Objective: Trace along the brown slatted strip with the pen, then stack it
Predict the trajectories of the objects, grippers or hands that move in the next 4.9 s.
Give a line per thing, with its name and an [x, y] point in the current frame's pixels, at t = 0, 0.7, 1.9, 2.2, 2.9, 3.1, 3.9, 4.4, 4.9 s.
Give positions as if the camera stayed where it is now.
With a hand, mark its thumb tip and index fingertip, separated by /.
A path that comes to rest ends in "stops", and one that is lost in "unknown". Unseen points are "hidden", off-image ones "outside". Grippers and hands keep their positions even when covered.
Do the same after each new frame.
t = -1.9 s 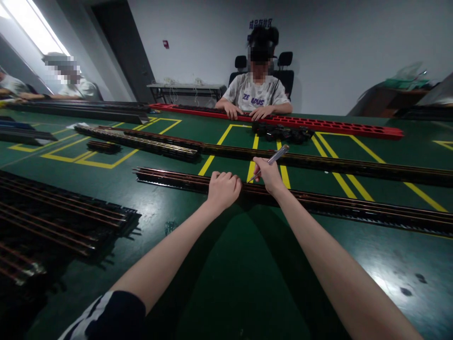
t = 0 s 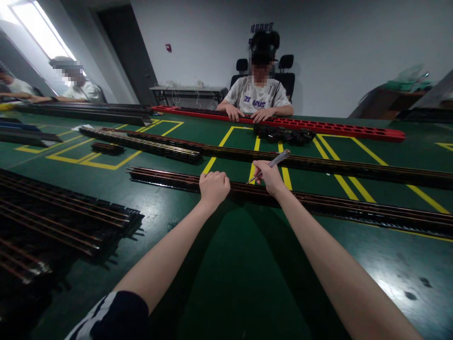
left hand: [225, 175]/[225, 183] [225, 176]/[226, 183] [241, 181]/[237, 185] [237, 180]/[233, 184] [227, 178]/[226, 182] stops

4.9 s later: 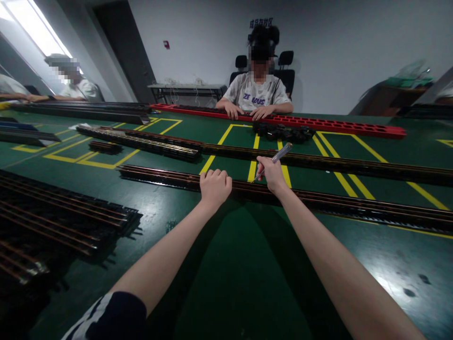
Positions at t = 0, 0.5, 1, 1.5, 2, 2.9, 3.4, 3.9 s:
silver-gray pen: [277, 158] [276, 158] [274, 158] [269, 163] [270, 162] [278, 159] stops
left hand: [227, 175]/[227, 181] [240, 180]/[237, 185] [235, 177]/[233, 183] [225, 174]/[227, 179] [233, 177]/[229, 182] stops
right hand: [256, 157]/[260, 170] [257, 157]/[260, 170] [254, 158]/[257, 170] [245, 161]/[248, 173] [248, 161]/[251, 173] [256, 159]/[261, 169] [258, 159]/[262, 169] [260, 159]/[265, 168]

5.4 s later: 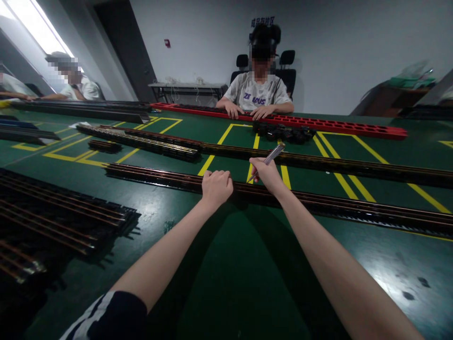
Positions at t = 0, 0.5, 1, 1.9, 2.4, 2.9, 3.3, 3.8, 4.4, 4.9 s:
long brown slatted strip: [292, 200] [288, 199] [288, 199] [287, 199] [287, 199] [287, 199] [287, 199] [286, 199] [284, 198] [282, 198]
silver-gray pen: [269, 159] [266, 164] [266, 164] [275, 159] [276, 157] [276, 157] [275, 158] [282, 165] stops
left hand: [228, 176]/[229, 182] [220, 174]/[223, 181] [230, 177]/[227, 182] [231, 177]/[227, 183] [230, 177]/[228, 184] [231, 177]/[228, 184] [230, 177]/[228, 183] [230, 176]/[227, 183] [233, 177]/[229, 183] [242, 181]/[239, 185]

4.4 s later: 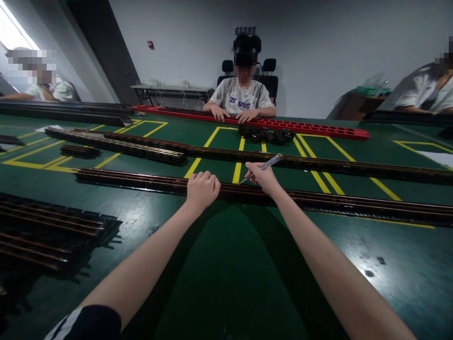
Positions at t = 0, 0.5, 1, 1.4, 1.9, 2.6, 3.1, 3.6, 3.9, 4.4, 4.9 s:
silver-gray pen: [265, 166] [265, 166] [269, 164] [269, 164] [272, 163] [276, 164] stops
left hand: [219, 178]/[216, 185] [228, 182]/[225, 186] [228, 182]/[225, 186] [228, 182]/[225, 186] [228, 182]/[226, 186] [228, 182]/[226, 186] [227, 182]/[225, 186] [228, 182]/[226, 186] [228, 182]/[226, 185] [241, 195]/[235, 183] [241, 195]/[233, 185]
right hand: [245, 163]/[247, 177] [246, 163]/[247, 176] [250, 162]/[253, 176] [250, 161]/[253, 175] [254, 160]/[256, 172] [259, 169]/[262, 165] [261, 171]/[267, 168] [263, 171]/[268, 169] [260, 171]/[266, 169] stops

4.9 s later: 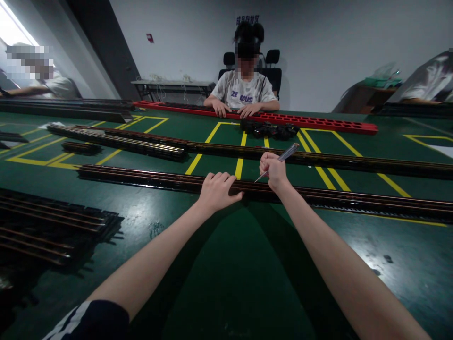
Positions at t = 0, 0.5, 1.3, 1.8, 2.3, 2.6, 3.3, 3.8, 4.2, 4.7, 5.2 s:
long brown slatted strip: [268, 193] [263, 192] [259, 190] [254, 190] [254, 192] [254, 191] [257, 192] stops
silver-gray pen: [280, 159] [274, 159] [270, 163] [273, 161] [273, 162] [272, 165] [278, 165] stops
left hand: [242, 192]/[235, 181] [238, 189]/[235, 180] [231, 186]/[232, 180] [232, 185]/[234, 178] [242, 191]/[233, 180] stops
right hand: [262, 166]/[267, 165] [258, 167]/[260, 167] [248, 161]/[250, 170] [251, 169]/[255, 171] [252, 166]/[258, 172] [252, 172]/[257, 175] [257, 170]/[260, 177] [259, 168]/[261, 177] stops

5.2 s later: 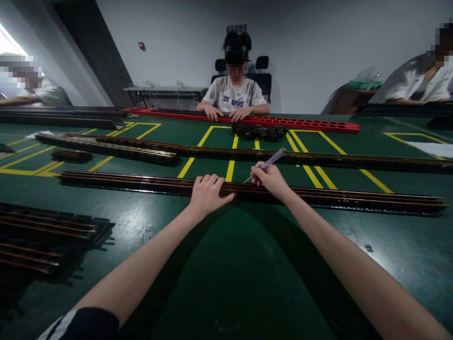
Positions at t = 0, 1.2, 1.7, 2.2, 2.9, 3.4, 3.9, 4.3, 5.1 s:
long brown slatted strip: [248, 193] [245, 193] [242, 192] [240, 191] [239, 191] [240, 191] [240, 191] [241, 192] [234, 191]
left hand: [234, 193]/[224, 183] [230, 190]/[229, 182] [226, 188]/[229, 181] [223, 187]/[229, 180] [225, 190]/[230, 181] [234, 192]/[229, 181] [236, 193]/[228, 182] [235, 191]/[229, 182] [228, 189]/[231, 180]

